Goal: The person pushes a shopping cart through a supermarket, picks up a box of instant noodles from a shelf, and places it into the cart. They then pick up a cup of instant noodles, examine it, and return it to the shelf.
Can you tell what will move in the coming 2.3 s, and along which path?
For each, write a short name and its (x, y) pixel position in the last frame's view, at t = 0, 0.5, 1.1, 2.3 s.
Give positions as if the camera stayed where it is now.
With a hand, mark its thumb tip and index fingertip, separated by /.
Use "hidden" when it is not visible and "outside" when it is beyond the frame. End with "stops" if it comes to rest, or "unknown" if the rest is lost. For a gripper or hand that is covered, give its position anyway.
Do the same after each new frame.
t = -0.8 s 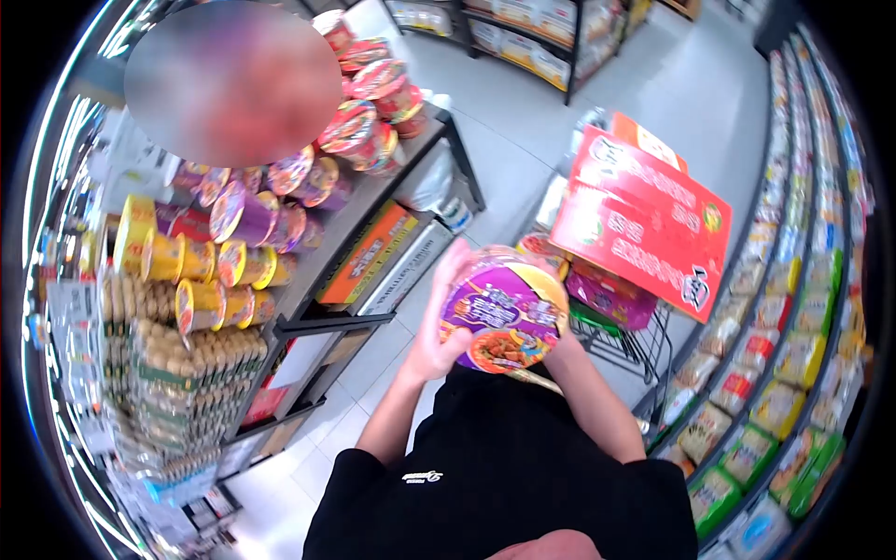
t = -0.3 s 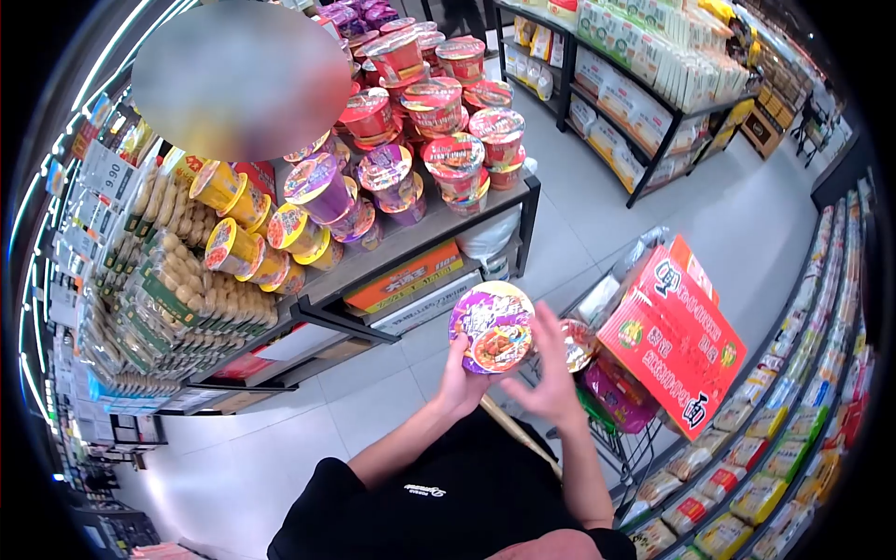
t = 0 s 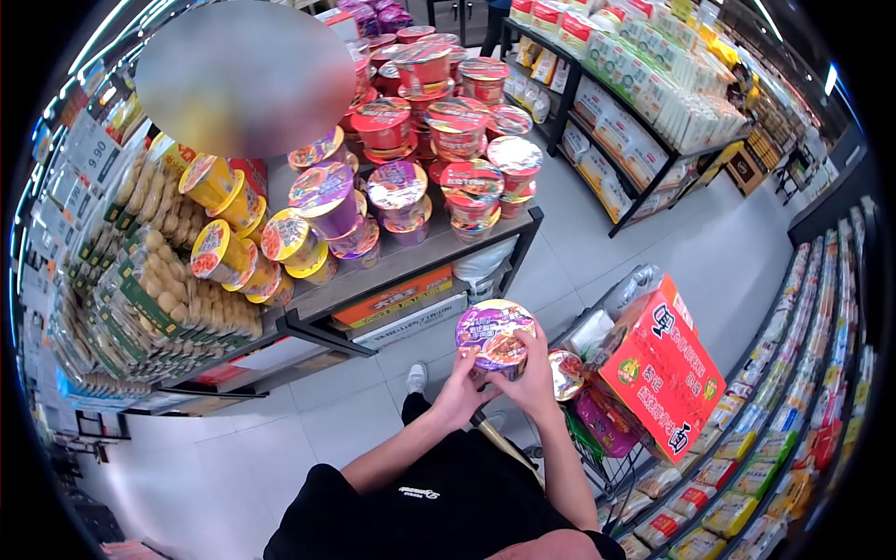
purple instant noodle cup: (496, 337) (412, 169) (394, 161) (404, 178)
left hand: (469, 352)/(485, 345) (384, 241)/(398, 229) (379, 221)/(391, 207) (558, 365)/(564, 347)
right hand: (490, 372)/(518, 329) (396, 200)/(423, 162) (382, 193)/(410, 149) (560, 378)/(564, 380)

